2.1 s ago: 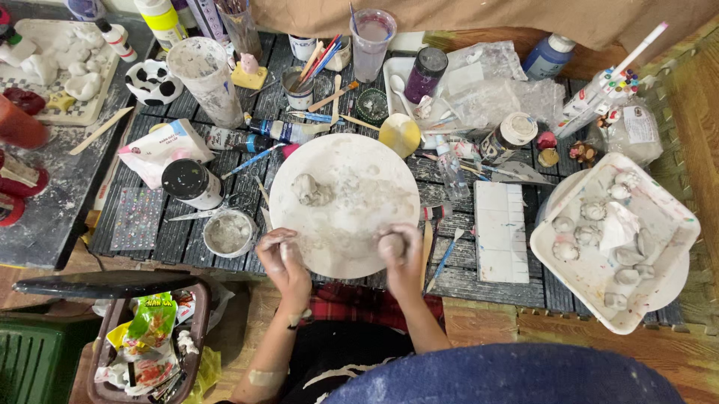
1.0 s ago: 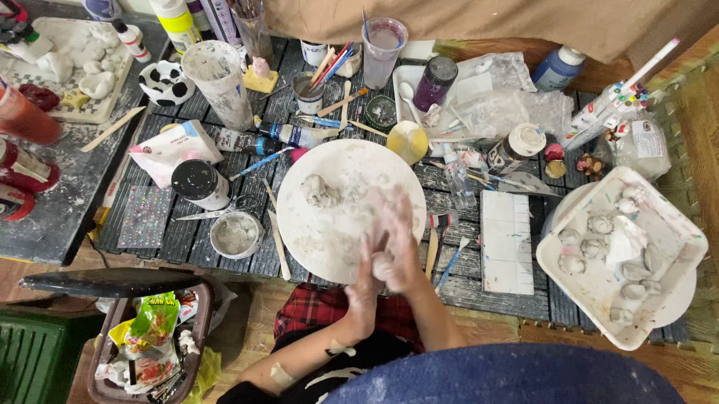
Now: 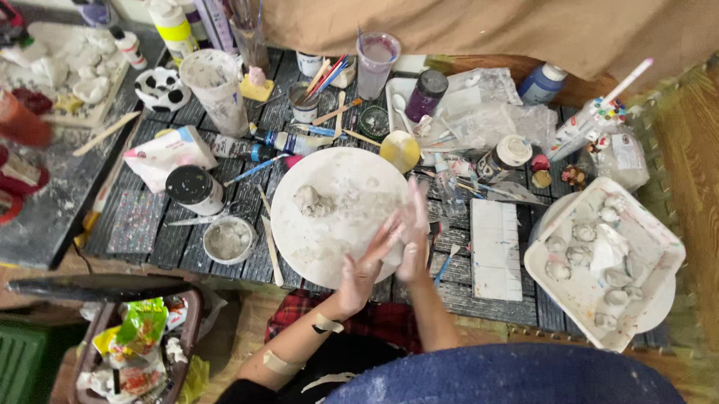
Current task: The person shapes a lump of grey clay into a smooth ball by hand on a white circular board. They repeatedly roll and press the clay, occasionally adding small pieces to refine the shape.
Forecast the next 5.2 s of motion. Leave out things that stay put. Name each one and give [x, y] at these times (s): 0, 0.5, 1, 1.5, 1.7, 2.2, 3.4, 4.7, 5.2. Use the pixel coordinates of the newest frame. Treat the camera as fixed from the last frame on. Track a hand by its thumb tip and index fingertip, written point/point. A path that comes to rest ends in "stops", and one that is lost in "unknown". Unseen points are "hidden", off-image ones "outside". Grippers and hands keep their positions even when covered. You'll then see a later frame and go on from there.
smooth grey clay ball: [394, 254] [397, 246] [397, 251] [405, 245] [394, 244] [380, 232] [365, 245] [274, 222] [281, 246]
rough grey clay lump: [313, 202] [313, 202] [313, 202] [313, 202] [313, 202] [313, 202] [313, 202] [302, 206] [297, 223]
left hand: [346, 257]/[401, 231] [394, 265]/[383, 220] [373, 273]/[372, 215] [408, 263]/[406, 221] [402, 257]/[406, 234] [386, 263]/[376, 222] [378, 254]/[377, 235] [254, 211]/[279, 212] [256, 242]/[280, 233]
right hand: [414, 251]/[418, 195] [420, 242]/[426, 191] [412, 262]/[412, 199] [440, 250]/[448, 188] [434, 246]/[432, 195] [386, 238]/[382, 217] [398, 242]/[380, 215] [304, 219]/[297, 196] [308, 235]/[294, 224]

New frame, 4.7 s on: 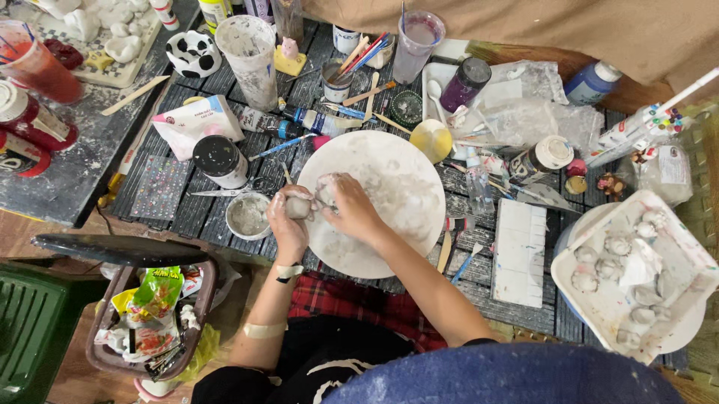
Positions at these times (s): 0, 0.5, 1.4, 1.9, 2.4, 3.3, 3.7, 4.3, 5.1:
smooth grey clay ball: [297, 206] [302, 231] [300, 228] [303, 229] [306, 224] [321, 207] [323, 206] [321, 199] [318, 198]
rough grey clay lump: [327, 193] [321, 210] [376, 208] [396, 205] [390, 194] [387, 215] [398, 185] [400, 191] [401, 191]
left hand: [277, 194]/[302, 197] [277, 226]/[301, 218] [272, 227]/[301, 219] [279, 224]/[302, 219] [286, 216]/[308, 215] [315, 192]/[328, 198] [319, 193]/[331, 198] [319, 185]/[329, 191] [321, 189]/[328, 189]
right hand: [325, 205]/[321, 182] [329, 221]/[316, 210] [377, 232]/[374, 196] [378, 205]/[389, 197] [374, 182]/[388, 195] [368, 223]/[382, 195] [384, 178]/[392, 176] [378, 203]/[393, 186] [378, 201]/[398, 182]

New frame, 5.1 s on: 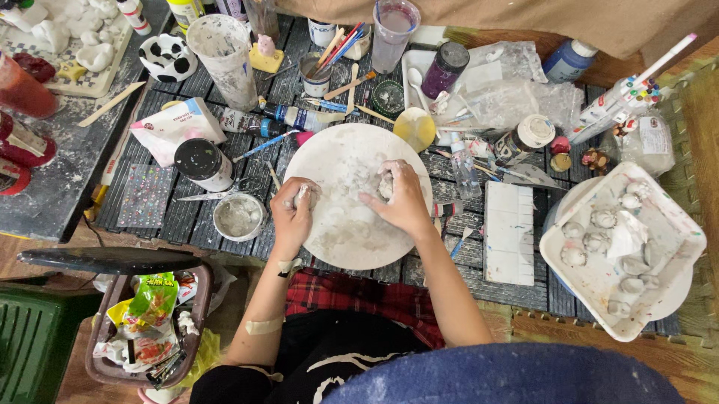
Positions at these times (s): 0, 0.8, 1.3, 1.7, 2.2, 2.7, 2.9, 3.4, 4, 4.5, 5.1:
smooth grey clay ball: [303, 199] [305, 198] [304, 199] [303, 203] [302, 201] [301, 202] [300, 202] [300, 203] [302, 203] [304, 204] [297, 180]
rough grey clay lump: [386, 185] [399, 192] [397, 188] [399, 191] [401, 192] [401, 194] [401, 196] [378, 209] [349, 233] [398, 206] [375, 153]
left hand: [306, 189]/[313, 189] [306, 187]/[315, 189] [307, 191]/[315, 192] [310, 193]/[317, 194] [307, 193]/[316, 194] [306, 194]/[315, 194] [304, 192]/[311, 191] [304, 196]/[310, 193] [306, 195]/[311, 191] [309, 194]/[314, 192] [306, 173]/[309, 172]
right hand: [365, 197]/[383, 177] [385, 187]/[392, 181] [390, 183]/[390, 177] [394, 194]/[403, 174] [379, 190]/[398, 190] [388, 185]/[400, 191] [388, 185]/[397, 190] [391, 187]/[400, 174] [334, 253]/[329, 229] [380, 201]/[391, 196] [352, 165]/[369, 128]

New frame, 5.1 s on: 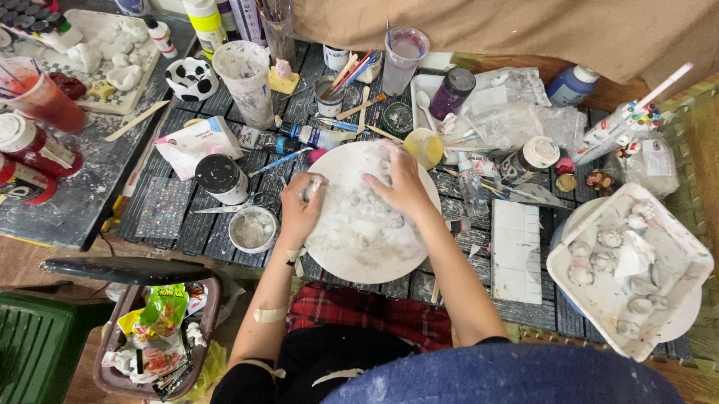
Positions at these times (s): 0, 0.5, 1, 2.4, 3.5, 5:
smooth grey clay ball: [311, 190] [348, 230] [373, 251] [375, 267] [387, 241] [382, 244]
rough grey clay lump: [388, 166] [428, 188] stops
left hand: [320, 183]/[323, 182] [346, 213]/[359, 192] [370, 223]/[384, 210] [357, 225]/[386, 194] [399, 262]/[388, 223] [357, 245]/[360, 216]
right hand: [364, 177]/[382, 143] [367, 239]/[374, 213] [392, 255]/[400, 216] [356, 269]/[394, 213] [405, 239]/[381, 227] [392, 232]/[375, 229]

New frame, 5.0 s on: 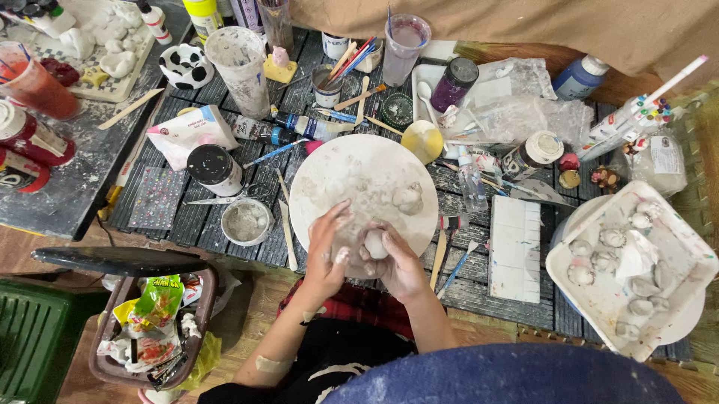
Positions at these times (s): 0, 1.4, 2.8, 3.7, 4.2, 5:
smooth grey clay ball: [376, 242] [389, 261] hidden [384, 234] [387, 237] [372, 250]
left hand: [349, 244]/[353, 214] [391, 250]/[404, 230] [357, 241]/[396, 208] [389, 256]/[382, 221] [381, 256]/[384, 236] [384, 252]/[377, 235]
right hand: [386, 230]/[369, 227] [401, 253]/[403, 221] [406, 262]/[457, 209] [385, 246]/[391, 218] [377, 252]/[400, 206] [365, 267]/[384, 213]

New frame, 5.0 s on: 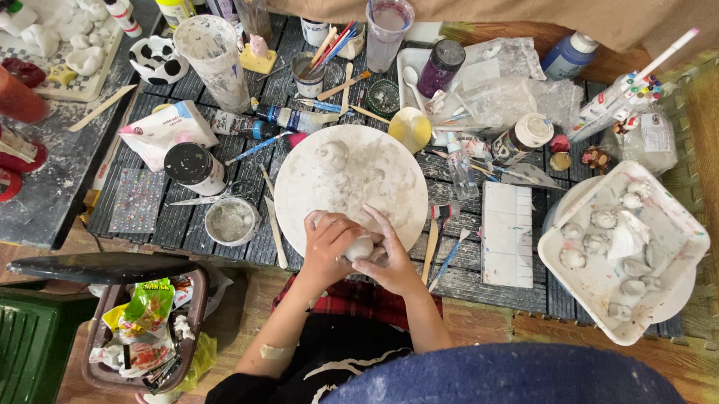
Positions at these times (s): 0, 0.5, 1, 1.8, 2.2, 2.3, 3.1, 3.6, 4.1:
smooth grey clay ball: [359, 248] [358, 244] [361, 239] [368, 242] [361, 247] [361, 243] [372, 239] stops
left hand: [372, 250]/[363, 233] [380, 247]/[363, 222] [379, 245]/[366, 214] [381, 263]/[371, 217] [380, 261]/[374, 222] [380, 253]/[372, 215] [382, 250]/[369, 216] [381, 253]/[373, 221] [377, 256]/[369, 224]
right hand: [354, 265]/[371, 209] [360, 261]/[372, 209] [365, 256]/[374, 212] [373, 245]/[376, 212] [372, 247]/[374, 211] [373, 245]/[372, 214] [366, 249]/[375, 214] [367, 246]/[379, 211] [378, 239]/[382, 209]

